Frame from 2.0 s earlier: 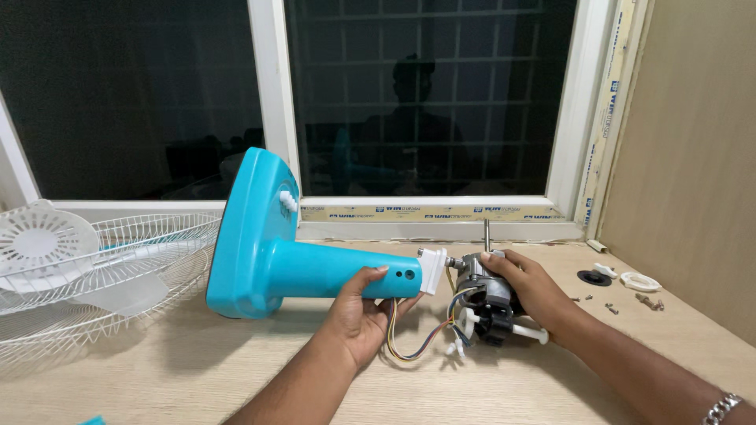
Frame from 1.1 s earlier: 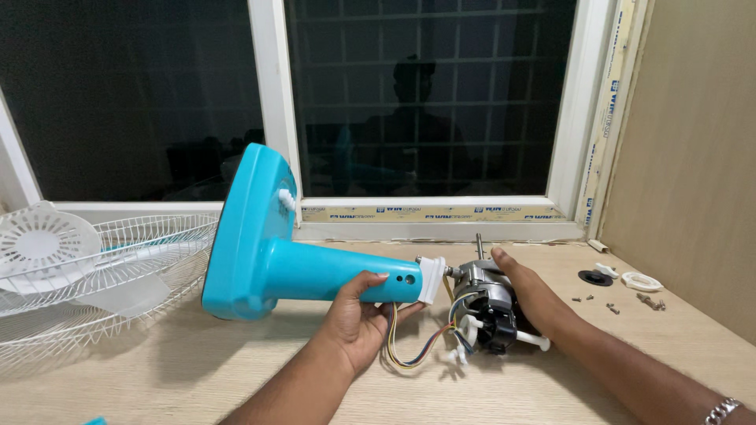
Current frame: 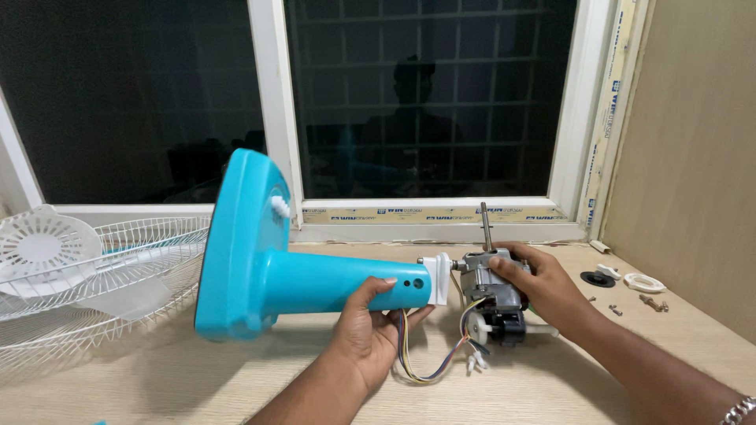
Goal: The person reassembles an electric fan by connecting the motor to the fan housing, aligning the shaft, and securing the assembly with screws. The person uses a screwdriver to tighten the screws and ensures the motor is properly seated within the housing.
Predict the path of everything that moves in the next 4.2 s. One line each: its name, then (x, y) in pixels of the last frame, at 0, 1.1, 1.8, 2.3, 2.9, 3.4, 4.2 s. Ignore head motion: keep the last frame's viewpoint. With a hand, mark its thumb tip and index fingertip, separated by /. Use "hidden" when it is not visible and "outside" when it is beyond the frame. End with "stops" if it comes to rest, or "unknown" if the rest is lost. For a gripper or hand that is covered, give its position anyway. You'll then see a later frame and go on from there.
fan motor with white bracket and wires: (493, 293) (493, 291) (501, 290) (503, 289) (498, 289) (493, 297) (497, 312)
right hand: (492, 261)/(487, 254) (493, 260)/(489, 253) (496, 254)/(491, 249) (500, 251)/(497, 248) (498, 254)/(495, 248) (495, 257)/(485, 253) (504, 249)/(486, 257)

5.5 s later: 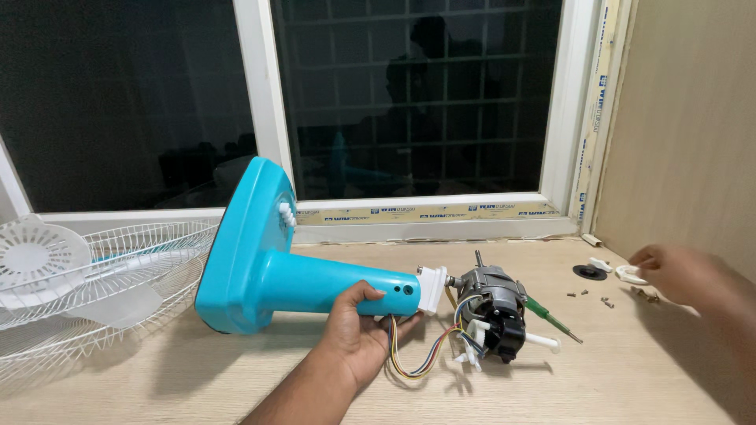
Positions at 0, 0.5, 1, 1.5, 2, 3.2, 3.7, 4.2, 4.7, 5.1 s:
white wing screw: (600, 264) (600, 264) (592, 267) (512, 216) (407, 271) (402, 289) (395, 286) (402, 286) (396, 284) (400, 290)
right hand: (638, 274)/(637, 265) (620, 266)/(621, 256) (607, 265)/(588, 254) (514, 211)/(507, 202) (414, 276)/(397, 255) (410, 298)/(413, 279) (399, 293)/(411, 272) (395, 317)/(421, 303) (403, 293)/(430, 297) (404, 292)/(434, 313)

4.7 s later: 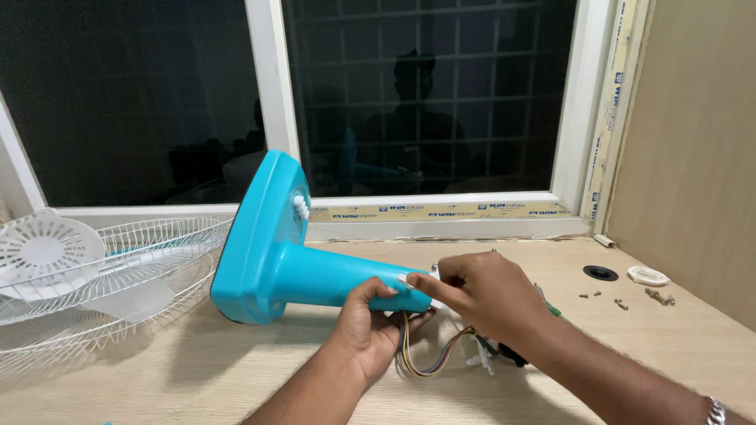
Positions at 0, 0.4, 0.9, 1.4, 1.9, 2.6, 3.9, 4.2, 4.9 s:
left hand: (389, 289)/(402, 286) (390, 288)/(405, 288) (391, 288)/(403, 288) (393, 277)/(399, 278) (373, 256)/(389, 286) (373, 254)/(390, 280) (380, 259)/(388, 281) (380, 259)/(388, 283) (380, 259)/(388, 275)
right hand: (412, 289)/(439, 294) (413, 289)/(442, 310) (418, 278)/(438, 279) (409, 284)/(427, 263) (409, 288)/(433, 291) (398, 312)/(405, 264) (406, 298)/(417, 266) (410, 297)/(428, 280) (415, 316)/(428, 299)

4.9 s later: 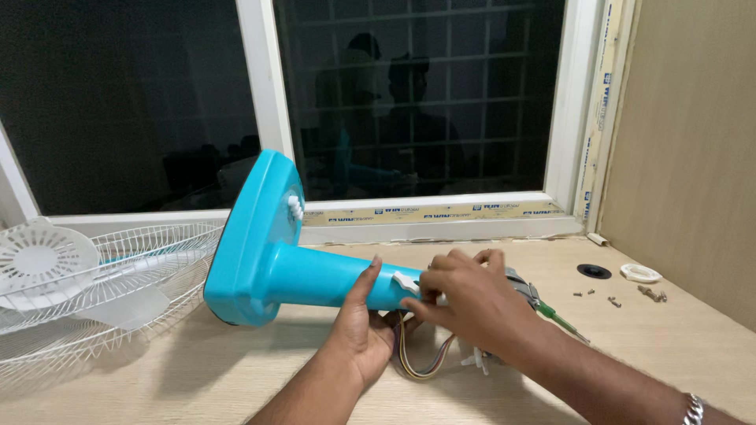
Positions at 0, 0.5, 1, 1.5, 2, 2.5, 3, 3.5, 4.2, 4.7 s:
turquoise fan base with neck: (287, 264) (289, 259) (290, 254) (296, 249) (298, 248) (285, 251) (291, 249) (301, 245) (297, 251) (299, 245)
fan motor with white bracket and wires: (520, 290) (520, 290) (520, 290) (520, 290) (517, 327) (514, 328) (503, 326) stops
left hand: (376, 261)/(384, 277) (376, 260)/(392, 277) (379, 263)/(384, 281) (385, 271)/(388, 279) (383, 272)/(387, 283) (372, 267)/(382, 275) (379, 271)/(372, 282) (393, 275)/(394, 285) (389, 269)/(390, 283) (390, 268)/(385, 273)
right hand: (411, 317)/(424, 301) (417, 303)/(393, 281) (397, 288)/(395, 265) (438, 235)/(449, 245) (461, 281)/(468, 286) (463, 283)/(469, 283) (442, 330)/(449, 274) (450, 344)/(449, 280) (442, 328)/(446, 275) (442, 328)/(447, 268)

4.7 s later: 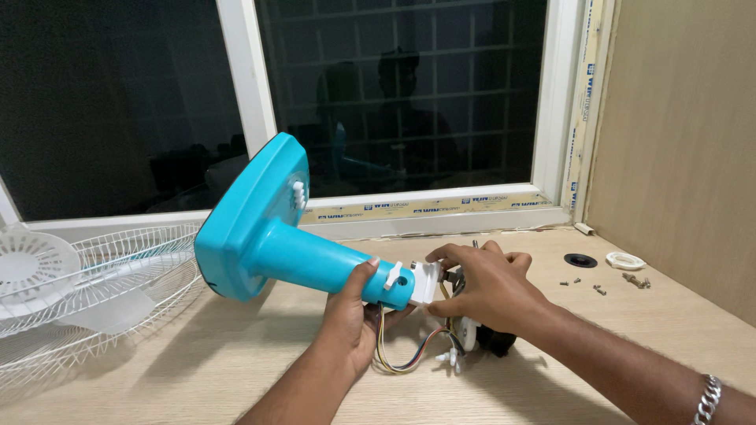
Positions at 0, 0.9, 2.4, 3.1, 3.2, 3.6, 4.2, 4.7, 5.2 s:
turquoise fan base with neck: (281, 243) (276, 240) (274, 241) (268, 246) (257, 249) (251, 244) (225, 257) (241, 246) (236, 250)
fan motor with white bracket and wires: (480, 319) (479, 318) (473, 320) (474, 322) (476, 321) (481, 319) (474, 316) (464, 318) (464, 318)
white wing screw: (392, 276) (392, 274) (390, 271) (382, 266) (376, 265) (375, 268) (359, 257) (381, 254) (372, 252)
left hand: (374, 263)/(370, 268) (375, 259)/(371, 264) (372, 257)/(366, 263) (364, 255)/(361, 259) (357, 255)/(359, 260) (356, 260)/(345, 260) (338, 250)/(331, 244) (366, 253)/(350, 242) (355, 247)/(342, 242)
right hand: (427, 320)/(432, 261) (427, 320)/(439, 265) (420, 317)/(441, 266) (422, 318)/(439, 266) (424, 320)/(438, 265) (426, 326)/(440, 265) (414, 296)/(444, 271) (375, 269)/(391, 254) (378, 248)/(406, 256)

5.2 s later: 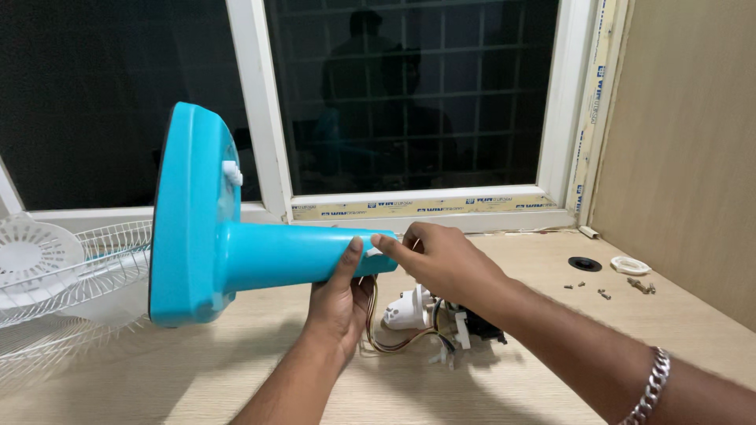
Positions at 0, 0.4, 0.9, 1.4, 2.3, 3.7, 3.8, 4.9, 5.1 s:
turquoise fan base with neck: (237, 243) (260, 246) (240, 247) (254, 240) (250, 243) (254, 242) (252, 242) (261, 239) (262, 239)
white wing screw: (376, 250) (394, 262) (385, 246) (394, 258) (389, 257) (397, 257) (394, 257) (401, 262) (401, 266)
left hand: (358, 244)/(345, 239) (376, 256)/(354, 233) (356, 248)/(341, 233) (370, 253)/(352, 236) (365, 252)/(353, 239) (372, 258)/(354, 238) (371, 257)/(354, 238) (379, 257)/(357, 240) (379, 259)/(365, 246)
right hand: (381, 246)/(410, 255) (393, 283)/(390, 250) (391, 264)/(409, 237) (397, 249)/(404, 232) (409, 245)/(413, 230) (393, 273)/(402, 257) (399, 271)/(398, 253) (391, 263)/(409, 250) (399, 286)/(386, 261)

